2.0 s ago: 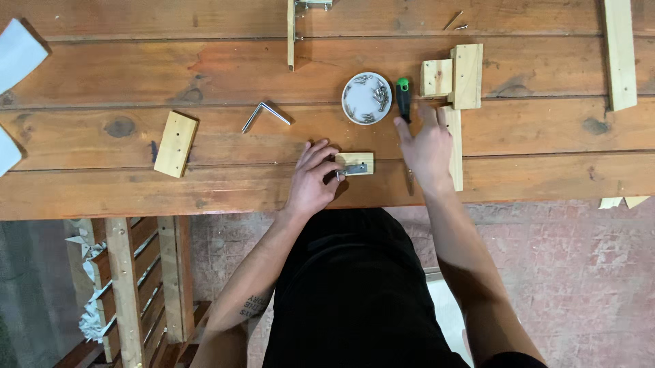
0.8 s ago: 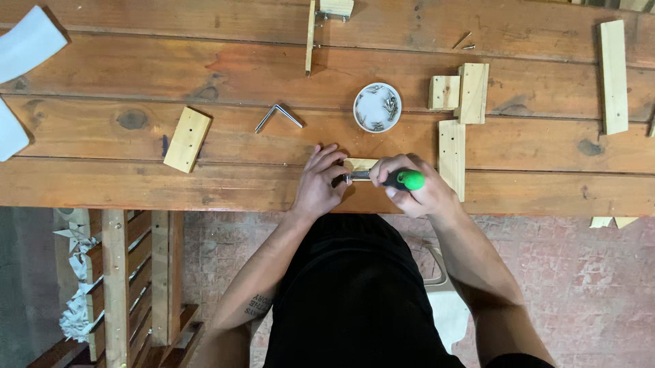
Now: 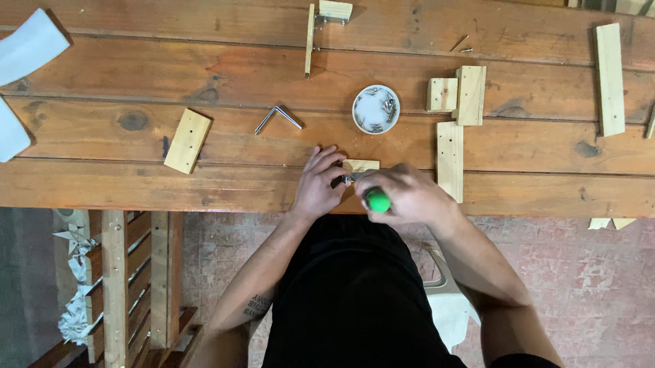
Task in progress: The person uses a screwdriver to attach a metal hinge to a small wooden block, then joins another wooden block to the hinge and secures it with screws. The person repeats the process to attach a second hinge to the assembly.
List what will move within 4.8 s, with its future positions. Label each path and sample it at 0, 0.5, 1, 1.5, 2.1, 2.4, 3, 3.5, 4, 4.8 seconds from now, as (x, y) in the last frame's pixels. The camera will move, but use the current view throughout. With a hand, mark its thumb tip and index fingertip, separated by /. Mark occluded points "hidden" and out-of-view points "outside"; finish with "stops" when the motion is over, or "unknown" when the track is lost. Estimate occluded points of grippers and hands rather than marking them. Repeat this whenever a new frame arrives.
screwdriver with black and green handle: (369, 192) (382, 188) (387, 187) (384, 186) (382, 200) (379, 197) (368, 200) (376, 195) (382, 190) (371, 185)
right hand: (364, 202)/(363, 190) (367, 198)/(370, 184) (404, 208)/(373, 175) (372, 205)/(373, 173) (370, 221)/(367, 197) (379, 224)/(375, 212) (364, 235)/(356, 219) (356, 209)/(350, 200) (386, 204)/(382, 204) (386, 201)/(389, 195)

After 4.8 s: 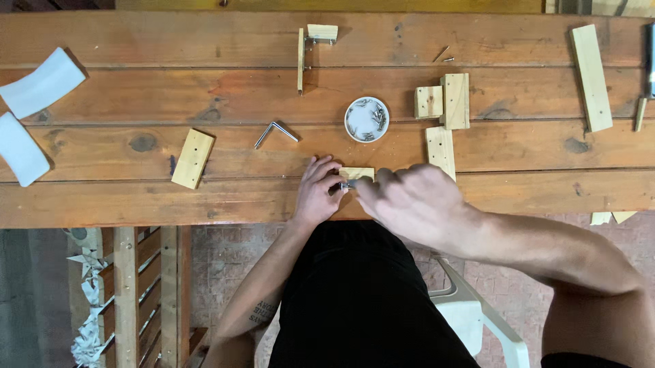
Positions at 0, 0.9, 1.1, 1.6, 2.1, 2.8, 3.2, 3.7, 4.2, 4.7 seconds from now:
screwdriver with black and green handle: (360, 187) (376, 207) (376, 206) (365, 198) (366, 199) (367, 200) (365, 199) (371, 200) (391, 188) (419, 150)
right hand: (375, 201)/(378, 196) (382, 219)/(399, 218) (378, 221)/(392, 215) (372, 209)/(385, 207) (353, 204)/(358, 199) (367, 213)/(378, 205) (382, 215)/(375, 207) (381, 212)/(388, 208) (396, 205)/(400, 189) (420, 171)/(434, 167)

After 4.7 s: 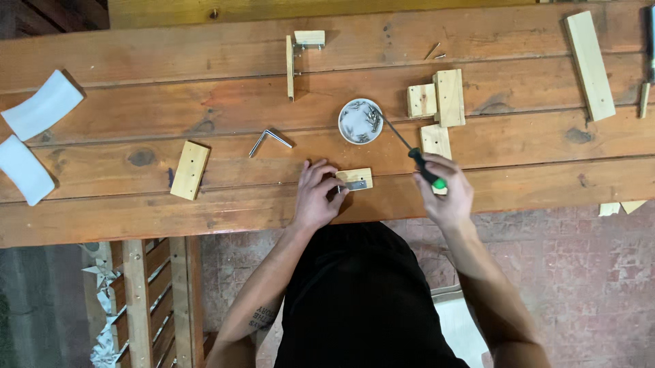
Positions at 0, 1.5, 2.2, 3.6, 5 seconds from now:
screwdriver with black and green handle: (411, 151) (403, 131) stops
left hand: (349, 191)/(343, 187) (343, 194)/(340, 187) (345, 193)/(342, 184) (338, 193)/(331, 179) (337, 188)/(334, 177)
right hand: (414, 173)/(428, 168) (344, 190)/(347, 189) (348, 189)/(349, 189) (368, 113)/(368, 108) (364, 113)/(361, 104)

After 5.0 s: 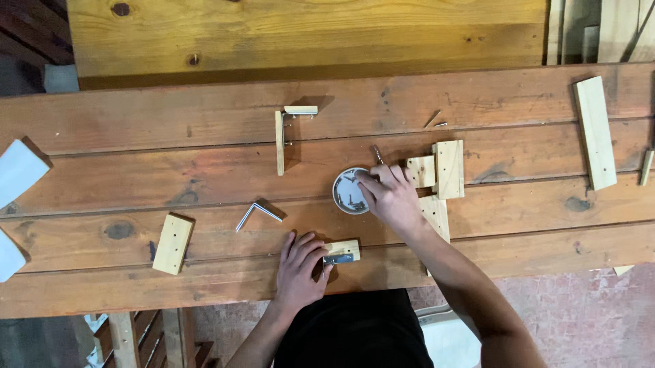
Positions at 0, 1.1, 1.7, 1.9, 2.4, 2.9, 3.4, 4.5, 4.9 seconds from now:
left hand: (330, 263)/(327, 252) (337, 262)/(329, 252) (336, 260)/(330, 253) (336, 259)/(330, 253) (337, 259)/(330, 253) (334, 266)/(328, 249) (345, 267)/(344, 252) (336, 277)/(331, 271) (343, 257)/(338, 251)
right hand: (359, 184)/(356, 176) (355, 258)/(352, 262) (354, 256)/(348, 261) stops

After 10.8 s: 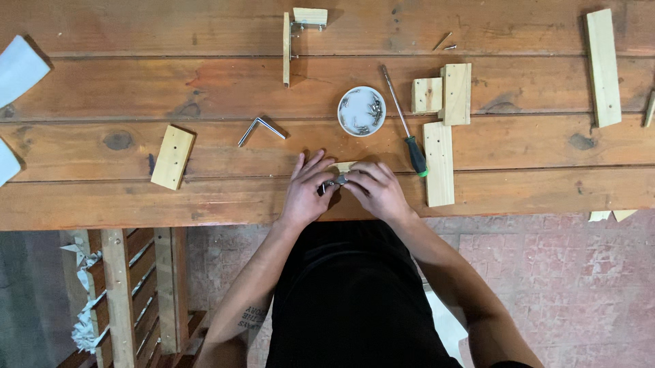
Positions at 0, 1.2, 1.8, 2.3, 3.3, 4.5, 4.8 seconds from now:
screwdriver with black and green handle: (406, 129) (406, 129) (406, 129) (406, 129) (474, 174) (401, 190) (400, 188)
right hand: (345, 184)/(344, 174) (345, 180)/(347, 178) (343, 180)/(347, 177) (343, 182)/(348, 175) (477, 181)/(501, 168) (400, 201)/(410, 183) (398, 197)/(410, 180)

